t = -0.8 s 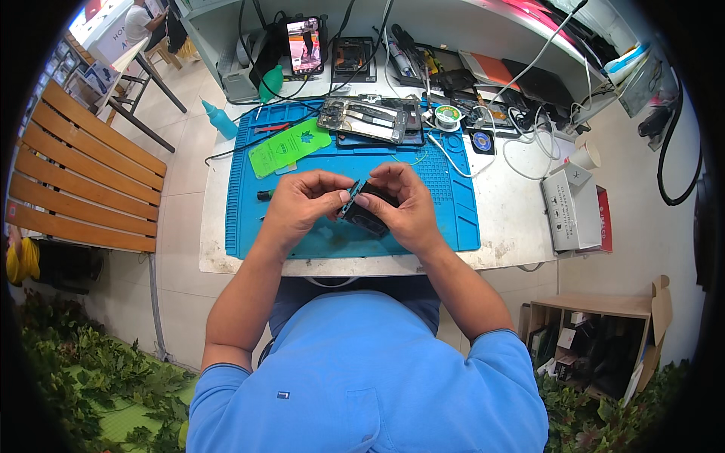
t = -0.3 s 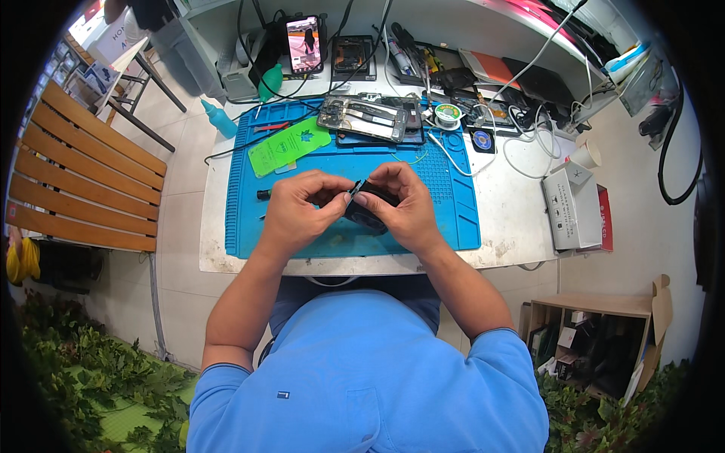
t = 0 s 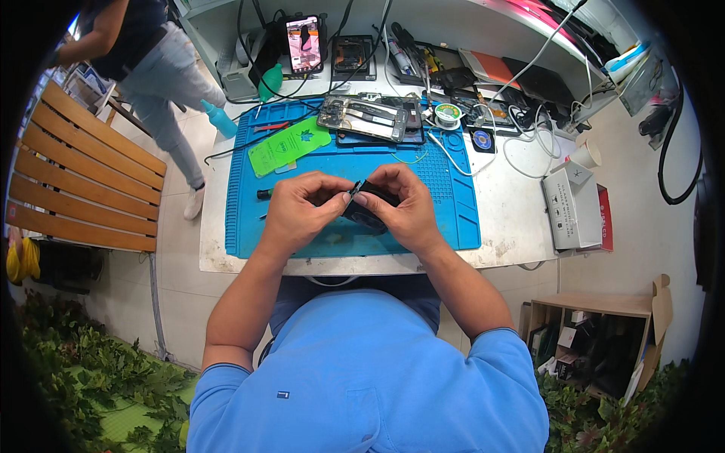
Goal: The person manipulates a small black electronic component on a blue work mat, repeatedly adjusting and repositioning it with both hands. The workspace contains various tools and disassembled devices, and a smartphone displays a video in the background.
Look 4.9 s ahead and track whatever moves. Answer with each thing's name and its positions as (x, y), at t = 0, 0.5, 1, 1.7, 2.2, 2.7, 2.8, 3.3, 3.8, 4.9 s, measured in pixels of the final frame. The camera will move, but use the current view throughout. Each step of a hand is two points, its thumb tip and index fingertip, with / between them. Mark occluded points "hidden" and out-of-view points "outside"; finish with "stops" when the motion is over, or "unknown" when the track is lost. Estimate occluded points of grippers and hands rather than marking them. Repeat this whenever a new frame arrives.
left hand: (347, 196)/(349, 186) (347, 195)/(351, 184) (347, 196)/(349, 186) (347, 197)/(350, 188) (347, 202)/(349, 192) (350, 201)/(349, 176) (351, 201)/(349, 176) (350, 193)/(350, 171) (349, 201)/(351, 172) (348, 203)/(356, 174)

